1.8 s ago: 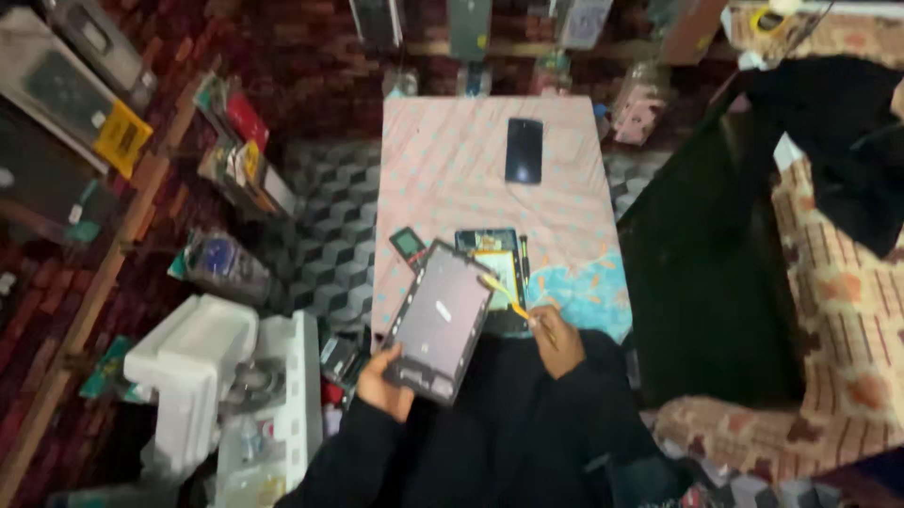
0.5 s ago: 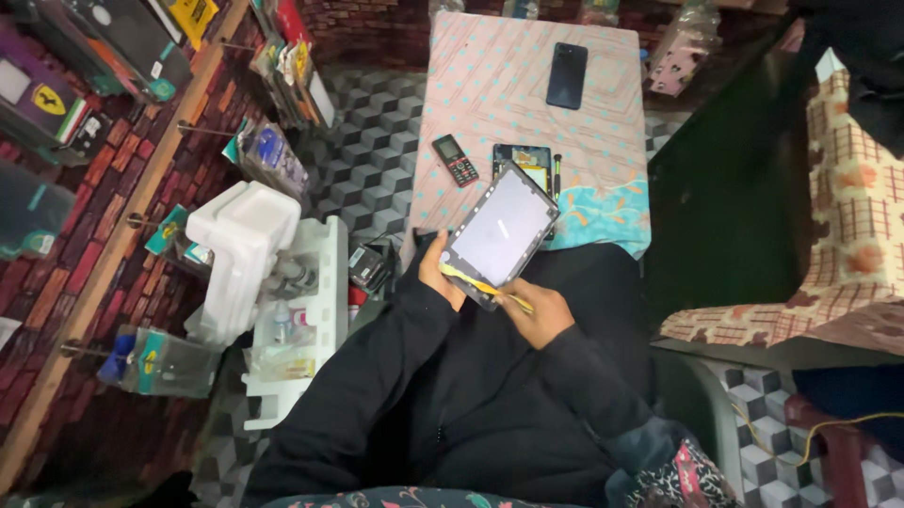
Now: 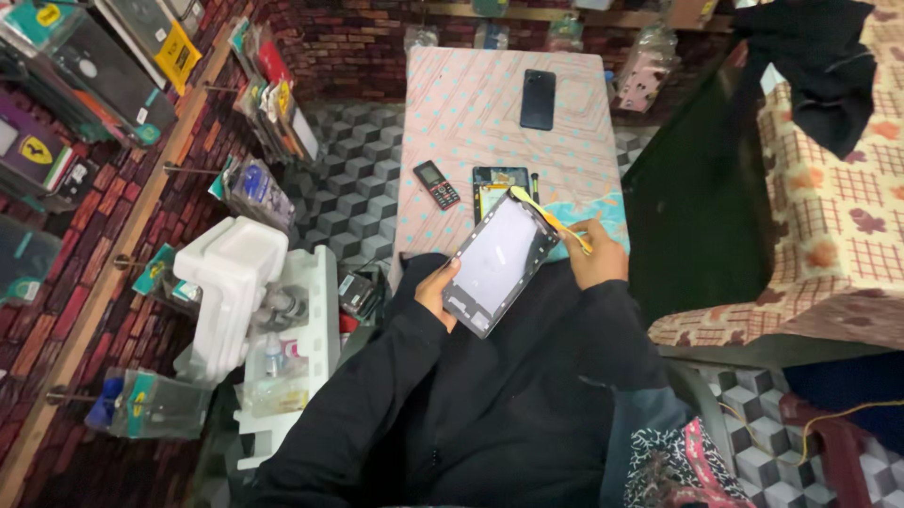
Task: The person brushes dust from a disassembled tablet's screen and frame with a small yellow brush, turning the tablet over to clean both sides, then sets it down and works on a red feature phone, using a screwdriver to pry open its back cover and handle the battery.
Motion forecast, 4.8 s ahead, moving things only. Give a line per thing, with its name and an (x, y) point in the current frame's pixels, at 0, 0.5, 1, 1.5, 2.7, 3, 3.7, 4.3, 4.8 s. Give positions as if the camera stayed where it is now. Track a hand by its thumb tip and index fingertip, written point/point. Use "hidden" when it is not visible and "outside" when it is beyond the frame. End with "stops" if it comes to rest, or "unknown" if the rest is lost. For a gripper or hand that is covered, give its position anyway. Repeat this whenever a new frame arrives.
grey tablet back cover: (500, 262) (496, 258) (478, 244) (488, 244) (481, 241) (479, 239) (483, 244) (489, 248) (492, 249)
yellow toothbrush: (551, 220) (512, 252) (563, 237) (501, 299) (482, 305) (540, 265) (493, 315) (473, 298) (486, 280)
left hand: (452, 262)/(466, 259) (429, 251)/(460, 252) (425, 248)/(447, 243) (424, 246)/(451, 242) (418, 245)/(442, 237) (420, 246)/(439, 237) (421, 250)/(443, 244) (425, 251)/(446, 246) (425, 248)/(451, 248)
right hand: (560, 236)/(570, 232) (528, 263)/(537, 257) (574, 252)/(582, 255) (519, 304)/(526, 296) (508, 315)/(520, 317) (548, 290)/(559, 297) (512, 331)/(527, 335) (488, 311)/(506, 306) (503, 297)/(521, 302)

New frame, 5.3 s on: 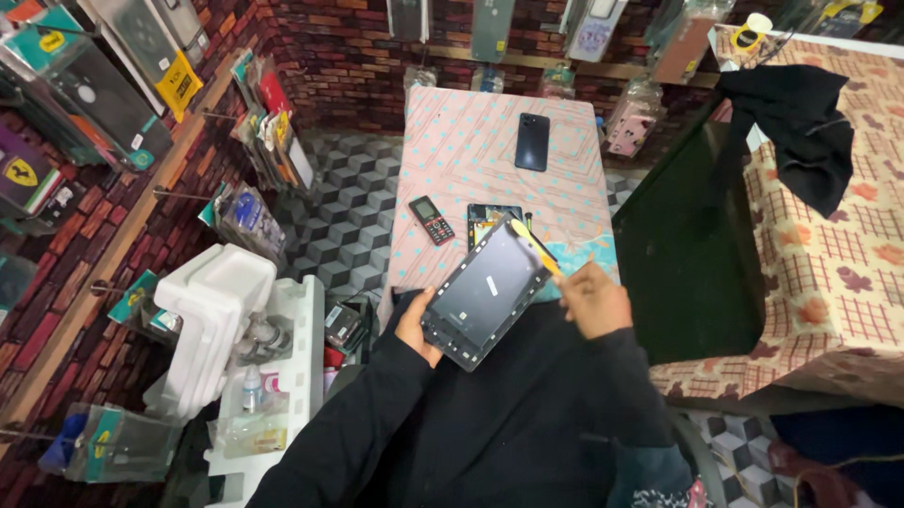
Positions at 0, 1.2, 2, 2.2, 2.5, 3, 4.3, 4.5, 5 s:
grey tablet back cover: (487, 292) (498, 305) (513, 329) (481, 337) (477, 313) (452, 290) (446, 276) stops
yellow toothbrush: (544, 258) (613, 302) (594, 390) (517, 419) (493, 386) (480, 369) (484, 360) stops
left hand: (430, 289)/(450, 291) (433, 295)/(453, 292) (485, 357)/(484, 316) (453, 319)/(472, 315) (433, 304)/(462, 295) (419, 294)/(449, 288) (416, 295)/(438, 283) stops
right hand: (555, 281)/(566, 291) (571, 325)/(585, 326) (550, 353)/(577, 372) (495, 399)/(523, 394) (476, 392)/(498, 383) (506, 379)/(508, 383) (510, 372)/(513, 373) stops

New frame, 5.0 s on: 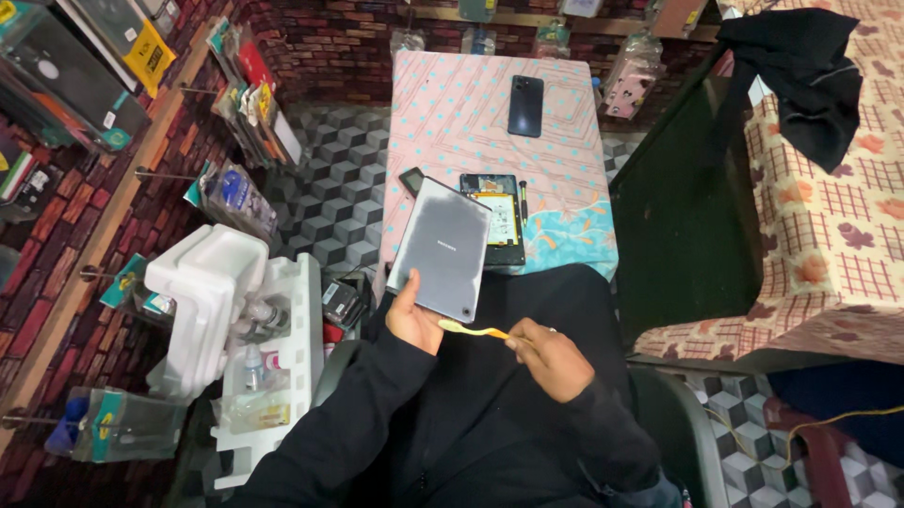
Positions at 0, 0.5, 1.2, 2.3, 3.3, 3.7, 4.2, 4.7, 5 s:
grey tablet back cover: (441, 248) (446, 251) (473, 260) (480, 252) (489, 259) (492, 262) (488, 258) (486, 258) (480, 253)
yellow toothbrush: (484, 332) (492, 324) (550, 227) (486, 315) (571, 232) (569, 241) (558, 253) stops
left hand: (411, 272)/(433, 258) (411, 274)/(430, 258) (443, 295)/(447, 273) (458, 300)/(463, 272) (466, 303)/(472, 273) (465, 305)/(472, 276) (459, 306)/(463, 276) (459, 307)/(463, 276) (450, 307)/(453, 279)
right hand: (510, 342)/(513, 343) (518, 339)/(517, 346) (568, 254)/(566, 241) (517, 330)/(504, 316) (582, 261)/(579, 242) (580, 263)/(573, 246) (568, 268)/(562, 254) (567, 268)/(560, 254) (564, 272)/(556, 260)

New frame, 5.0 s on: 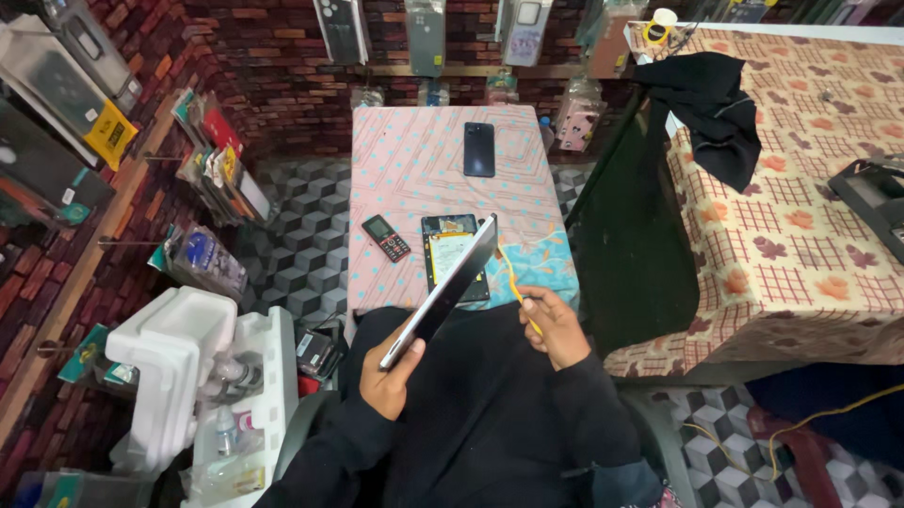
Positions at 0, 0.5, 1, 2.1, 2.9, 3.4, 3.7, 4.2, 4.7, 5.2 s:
grey tablet back cover: (442, 292) (417, 288) (387, 289) (437, 345) (455, 256) stops
yellow toothbrush: (516, 288) (538, 280) (526, 253) (504, 246) stops
left hand: (417, 348)/(419, 320) (387, 324)/(385, 301) (361, 319)/(359, 291) (372, 306)/(403, 313) (384, 312)/(409, 314) (392, 319)/(413, 316) (391, 320)/(411, 317) (392, 316)/(411, 312) (441, 264)/(430, 248) (432, 267)/(420, 270)
right hand: (527, 303)/(520, 291) (546, 293)/(537, 284) (524, 274)/(527, 251) (499, 301)/(477, 297) (470, 270)/(474, 260) (464, 276)/(484, 247) (453, 282)/(480, 244) (459, 292)/(480, 258) (465, 283)/(480, 257) (461, 288)/(469, 268)

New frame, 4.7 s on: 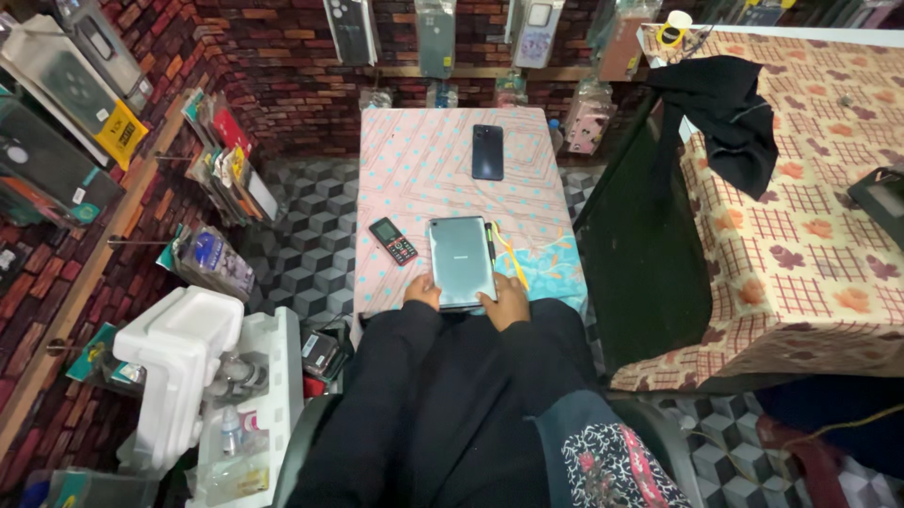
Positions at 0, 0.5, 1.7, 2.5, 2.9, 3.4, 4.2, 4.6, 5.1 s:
grey tablet back cover: (460, 261) (458, 261) (450, 265) (498, 297) (496, 303) (501, 319) (488, 309) (469, 296) (442, 274)
opened tablet body with battery: hidden hidden (450, 265) (498, 297) (496, 304) (501, 325) (488, 309) (469, 296) (442, 274)
left hand: (448, 268)/(437, 251) (439, 269)/(426, 272) (451, 256)/(446, 248) (475, 321)/(466, 309) (463, 322)/(470, 303) (459, 334)/(478, 313) (467, 326)/(469, 309) (455, 312)/(456, 291) (434, 293)/(439, 272)
right hand: (472, 287)/(488, 260) (468, 292)/(477, 272) (476, 296)/(477, 270) (524, 286)/(529, 277) (522, 318)/(524, 283) (509, 331)/(519, 315) (541, 289)/(543, 262) (502, 308)/(514, 306) (490, 340)/(488, 316)

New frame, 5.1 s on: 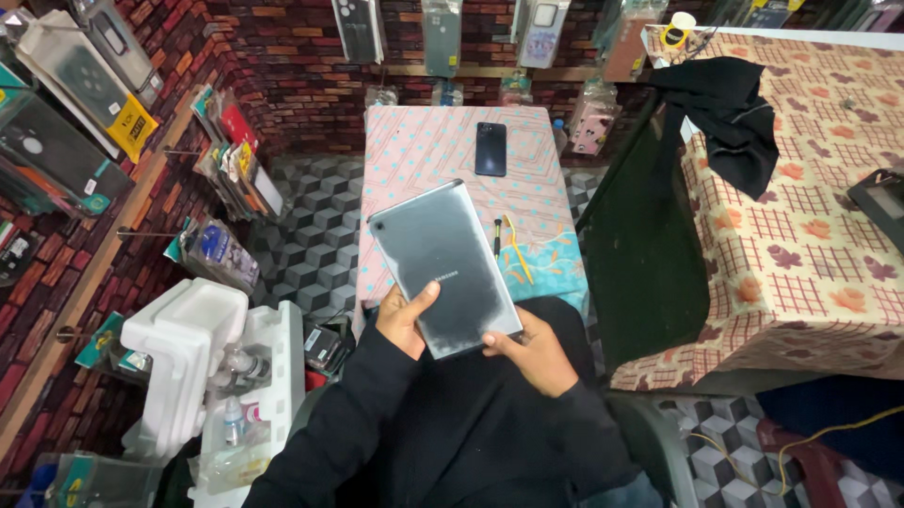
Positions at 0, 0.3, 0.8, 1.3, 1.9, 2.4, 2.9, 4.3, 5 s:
grey tablet back cover: (444, 270) (477, 294) (467, 302) (456, 299) (474, 305) (471, 305) (457, 251) stops
yellow toothbrush: (518, 250) (518, 250) (518, 250) (518, 250) (518, 250) (518, 250) (518, 250) (520, 225) (472, 193)
opened tablet body with battery: (444, 270) (477, 294) (467, 302) (455, 296) (474, 311) (471, 305) hidden hidden hidden
left hand: (435, 288)/(441, 267) (402, 290)/(381, 234) (420, 314)/(428, 296) (411, 308)/(411, 283) (432, 319)/(440, 297) (432, 316)/(432, 296) (429, 315)/(401, 266) (445, 293)/(471, 265) (459, 299)/(463, 268)
right hand: (490, 336)/(489, 312) (527, 317)/(528, 308) (528, 318)/(533, 289) (522, 318)/(542, 313) (532, 313)/(531, 301) (523, 311)/(521, 295) (479, 271)/(477, 264) (513, 262)/(527, 244) (490, 243)/(479, 223)

